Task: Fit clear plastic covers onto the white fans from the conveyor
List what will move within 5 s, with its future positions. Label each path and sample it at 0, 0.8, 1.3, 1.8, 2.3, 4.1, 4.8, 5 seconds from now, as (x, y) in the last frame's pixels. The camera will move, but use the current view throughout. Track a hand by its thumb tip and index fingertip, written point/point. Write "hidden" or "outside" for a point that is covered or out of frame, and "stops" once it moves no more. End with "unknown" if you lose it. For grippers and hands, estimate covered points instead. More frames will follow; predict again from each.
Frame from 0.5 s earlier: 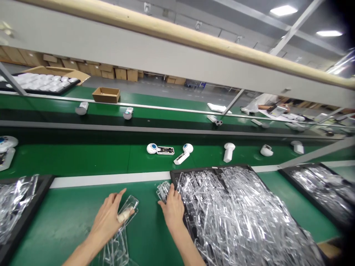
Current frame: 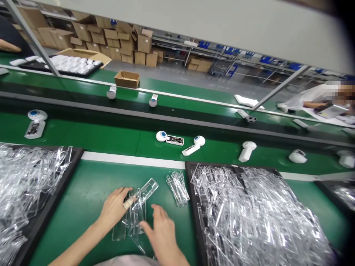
white handheld fan with blue center: (170, 138) (170, 138) (170, 138) (146, 129) (133, 156) (102, 124) (84, 127) (84, 127)
white handheld fan with blue center: (194, 146) (194, 146) (194, 146) (194, 146) (194, 146) (194, 146) (123, 144) (123, 144)
clear plastic cover: (136, 211) (160, 196) (182, 184) (187, 177) (134, 168) (103, 129) (70, 125) (70, 125)
clear plastic cover: (146, 191) (146, 191) (146, 191) (146, 191) (146, 191) (146, 191) (157, 180) (152, 178)
left hand: (133, 196)/(133, 190) (162, 190)/(158, 184) (143, 136)/(136, 137) (144, 125)/(136, 124) (138, 141)/(138, 142) (106, 122)/(98, 124) (135, 144)/(133, 136) (137, 139)/(131, 130)
right hand: (146, 220)/(151, 205) (156, 202)/(164, 187) (183, 188)/(186, 180) (185, 178)/(188, 168) (142, 171)/(148, 154) (158, 195)/(162, 192) (158, 189)/(164, 173) (152, 189)/(151, 179)

